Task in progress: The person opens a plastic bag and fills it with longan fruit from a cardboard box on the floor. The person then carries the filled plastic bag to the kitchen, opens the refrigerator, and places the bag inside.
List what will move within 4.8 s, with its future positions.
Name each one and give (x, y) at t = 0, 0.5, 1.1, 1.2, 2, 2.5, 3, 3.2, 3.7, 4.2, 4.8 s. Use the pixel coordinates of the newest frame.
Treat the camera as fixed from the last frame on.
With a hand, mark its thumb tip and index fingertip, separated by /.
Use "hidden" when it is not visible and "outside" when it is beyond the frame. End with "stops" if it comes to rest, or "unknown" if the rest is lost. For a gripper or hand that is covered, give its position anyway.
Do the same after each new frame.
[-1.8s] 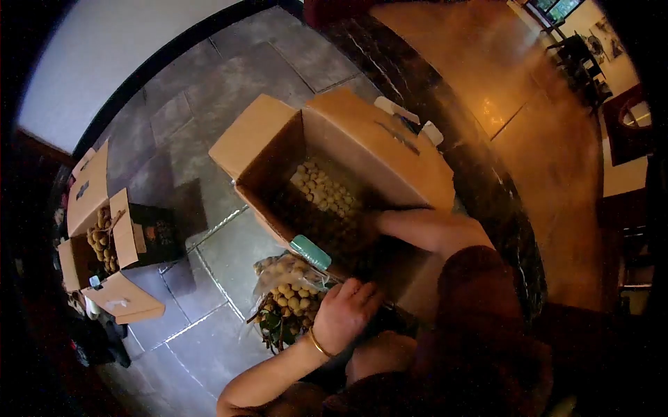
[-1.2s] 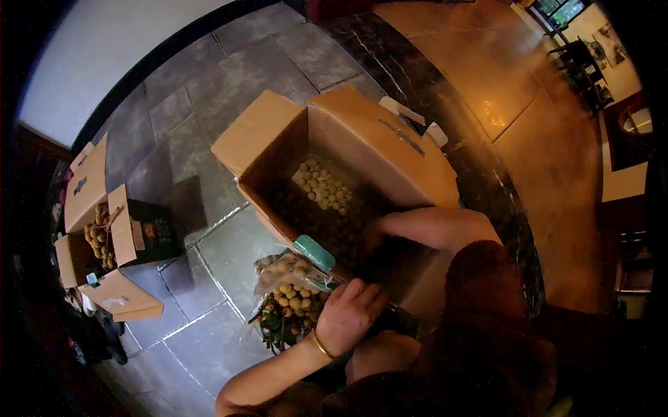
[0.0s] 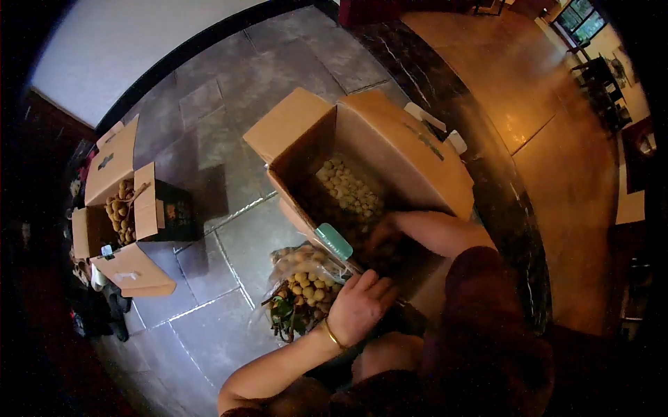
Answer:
clear plastic bag of longans: (304, 290) (304, 290) (304, 290) (304, 290) (298, 292) (307, 290) (304, 304) (313, 298) (311, 293) (303, 283) (303, 283)
handful of longans: (378, 250) (371, 230) (340, 288) (322, 308) (299, 309) hidden hidden hidden hidden hidden hidden
left hand: (383, 305)/(392, 291) (359, 284)/(363, 259) (238, 274)/(230, 246) (232, 278)/(230, 254) (253, 300)/(257, 289) (273, 274)/(261, 261) (262, 308)/(266, 305) (284, 304)/(282, 307) (299, 285)/(293, 273) (355, 297)/(355, 258) (379, 305)/(386, 281)
right hand: (366, 257)/(366, 259) (359, 215)/(347, 229) (335, 259)/(316, 267) (311, 286)/(298, 291) (307, 313)/(295, 298) (294, 264)/(290, 253) (331, 306)/(323, 303) (358, 179)/(359, 178) (331, 208)/(326, 193) (348, 228)/(345, 226) (374, 252)/(371, 255)

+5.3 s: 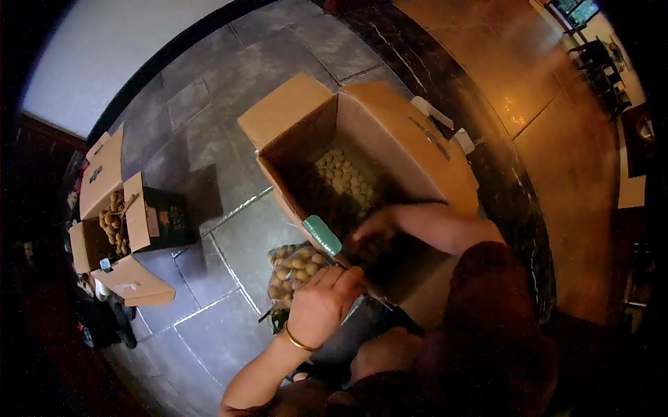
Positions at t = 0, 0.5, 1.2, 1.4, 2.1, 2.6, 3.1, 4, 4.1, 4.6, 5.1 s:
clear plastic bag of longans: (294, 273) (294, 273) (304, 302) (311, 299) (312, 293) (319, 286) (312, 283) (311, 278) (311, 276) (311, 276) (294, 306)
handful of longans: (371, 248) (378, 227) (307, 343) (311, 345) (298, 326) hidden hidden hidden hidden hidden hidden
left hand: (357, 289)/(359, 270) (282, 296)/(282, 273) (281, 328)/(275, 303) (288, 305)/(282, 295) (275, 307)/(271, 304) (275, 302)/(274, 300) (293, 314)/(290, 310) (294, 339)/(270, 312) (291, 333)/(275, 312) (274, 326)/(267, 319) (243, 341)/(238, 336)
right hand: (358, 249)/(355, 255) (365, 204)/(361, 211) (302, 320)/(284, 322) (301, 326)/(287, 327) (308, 320)/(303, 297) (343, 324)/(335, 319) (328, 326)/(325, 323) (301, 308)/(298, 304) (298, 308)/(301, 302) (299, 323)/(297, 314) (264, 352)/(264, 350)

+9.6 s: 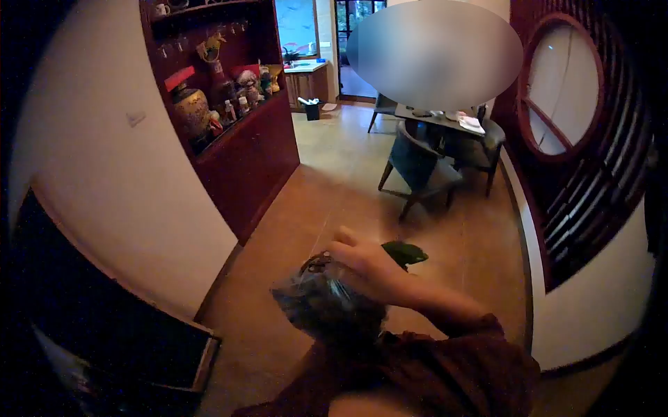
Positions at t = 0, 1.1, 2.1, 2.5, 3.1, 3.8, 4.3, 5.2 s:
clear plastic bag of longans: (329, 304) (337, 92) (302, 66) (281, 73) (249, 74) (221, 79) (225, 81) (224, 71)
stainless steel refrigerator door: hidden hidden hidden (202, 100) (202, 100) (184, 105) (181, 105) (188, 90)
left hand: (340, 293)/(353, 291) (341, 101)/(346, 100) (302, 74)/(305, 73) (282, 79)/(285, 76) (246, 82)/(248, 79) (191, 103)/(189, 106) (197, 103)/(196, 108) (207, 86)/(205, 86)
right hand: (338, 272)/(330, 261) (338, 74)/(338, 72) (301, 55)/(301, 54) (280, 64)/(278, 62) (246, 65)/(245, 64) (219, 77)/(218, 77) (222, 80)/(221, 80) (220, 70)/(220, 69)

